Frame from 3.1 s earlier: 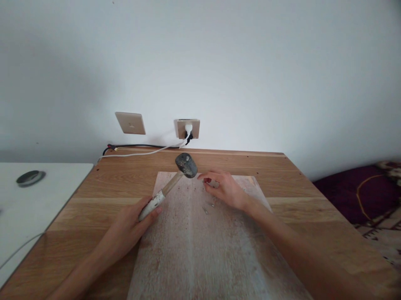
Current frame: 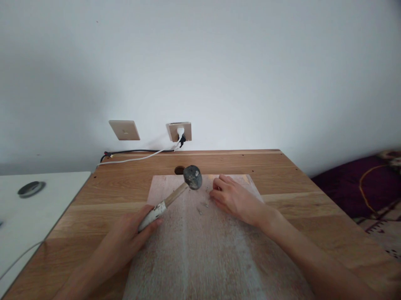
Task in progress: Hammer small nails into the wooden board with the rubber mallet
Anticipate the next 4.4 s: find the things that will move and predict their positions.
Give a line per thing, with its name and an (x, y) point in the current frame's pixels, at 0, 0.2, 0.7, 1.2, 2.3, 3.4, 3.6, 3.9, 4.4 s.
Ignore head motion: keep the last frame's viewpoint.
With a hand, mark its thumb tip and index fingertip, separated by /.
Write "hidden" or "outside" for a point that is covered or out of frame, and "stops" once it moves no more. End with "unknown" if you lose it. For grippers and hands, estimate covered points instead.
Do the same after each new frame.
rubber mallet with white handle: (171, 199) (163, 196) (153, 193) (154, 194) (159, 200) (157, 199) (151, 195) stops
small metal nail: hidden hidden (196, 187) (187, 186) hidden (191, 190) stops
small metal nail: hidden hidden (207, 206) (207, 206) (207, 206) (201, 199) (200, 198) (182, 185) (180, 187)
left hand: (160, 218)/(160, 220) (155, 215)/(155, 216) (147, 212)/(147, 214) (148, 212)/(147, 217) (149, 220)/(150, 219) (147, 220)/(151, 214) (143, 215)/(145, 212) stops
right hand: (214, 198)/(215, 201) (215, 198)/(216, 201) (200, 188)/(195, 190) (192, 189)/(186, 189) (191, 192)/(187, 175) (207, 207)/(206, 209) (202, 200)/(198, 203) (189, 189)/(182, 190) (185, 189)/(180, 191)

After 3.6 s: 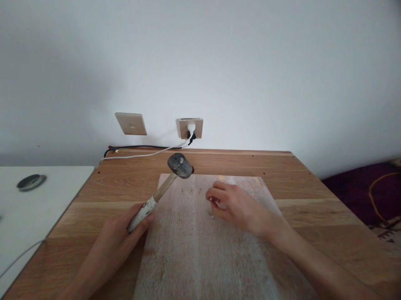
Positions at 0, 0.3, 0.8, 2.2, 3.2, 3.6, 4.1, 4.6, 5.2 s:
rubber mallet with white handle: (159, 194) (156, 192) (158, 191) (165, 204) (164, 207) (151, 198) (144, 196) (148, 200) (151, 202)
small metal nail: (211, 200) (192, 185) (189, 187) hidden hidden (191, 190) stops
small metal nail: (212, 216) (212, 216) (212, 216) (212, 216) (211, 216) (199, 213) (179, 189) (181, 188) hidden
left hand: (151, 216)/(152, 212) (150, 213)/(150, 213) (150, 213)/(151, 212) (152, 228)/(156, 222) (152, 231)/(156, 226) (146, 221)/(148, 215) (135, 220)/(138, 216) (139, 223)/(143, 216) (142, 224)/(147, 218)
right hand: (214, 202)/(210, 205) (199, 189)/(191, 190) (194, 189)/(188, 191) (197, 191)/(193, 175) (213, 213)/(210, 217) (202, 212)/(198, 215) (182, 189)/(177, 193) (185, 191)/(179, 192) (181, 196)/(181, 184)

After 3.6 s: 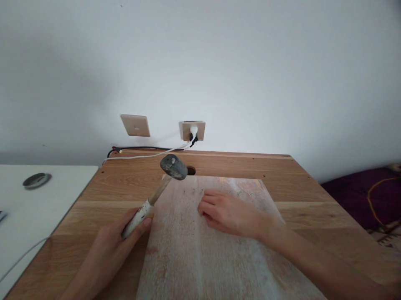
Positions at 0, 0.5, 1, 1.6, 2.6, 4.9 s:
rubber mallet with white handle: (154, 197) (147, 196) (151, 199) (154, 202) (165, 215) (227, 224)
small metal nail: (201, 213) (180, 189) (182, 189) hidden hidden (183, 179)
left hand: (149, 219)/(151, 214) (139, 218)/(141, 215) (143, 222)/(146, 215) (145, 223)/(150, 217) (147, 247)/(156, 235) (147, 255)/(153, 235)
right hand: (204, 213)/(200, 215) (184, 190)/(180, 193) (187, 192)/(181, 192) (183, 197)/(183, 185) (231, 200)/(225, 184) unknown

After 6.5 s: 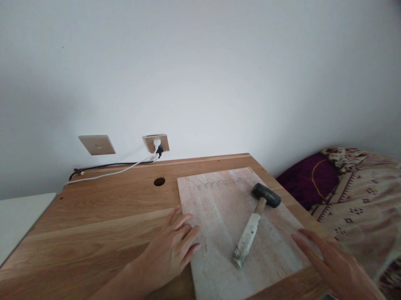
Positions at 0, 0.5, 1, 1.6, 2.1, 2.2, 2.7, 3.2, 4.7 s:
pale wooden board: (233, 222) (178, 231) (173, 226) stops
small metal nail: (239, 180) (239, 180) (239, 180) (239, 180) (239, 180) (239, 180) (239, 180) (239, 180) (190, 181)
left hand: (198, 245)/(202, 236) (120, 263)/(131, 247) (119, 235)/(126, 227) (145, 183)/(146, 186) (141, 189)/(145, 189) (141, 190)/(145, 189) stops
right hand: (324, 255)/(293, 240) (250, 270)/(241, 254) (244, 229)/(237, 221) (197, 164)/(191, 161) (194, 173)/(189, 166) (196, 174)/(190, 166) (199, 179)/(192, 170) (200, 179)/(193, 169) (197, 179)/(187, 174)

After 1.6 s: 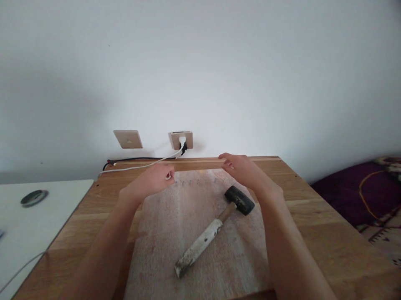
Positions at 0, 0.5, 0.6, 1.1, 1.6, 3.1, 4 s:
left hand: (170, 178)/(171, 181) (166, 184)/(170, 184) stops
right hand: (224, 164)/(217, 160) (219, 173)/(213, 165) (221, 174)/(214, 166) (223, 180)/(216, 169) (224, 179)/(217, 169) (221, 179)/(211, 174) (218, 177)/(211, 178)

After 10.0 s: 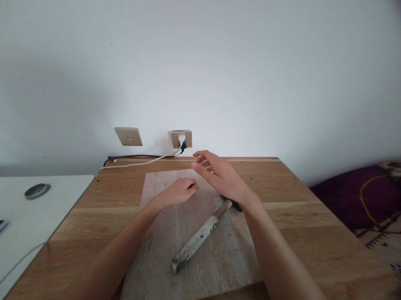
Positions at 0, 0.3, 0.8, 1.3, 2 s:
left hand: (199, 188)/(194, 193) (194, 194)/(195, 198) (191, 194)/(194, 199) (193, 195)/(195, 200) (192, 198)/(196, 201)
right hand: (193, 164)/(192, 159) (198, 163)/(197, 156) (196, 171)/(193, 162) (194, 174)/(190, 165) (192, 176)/(190, 167)

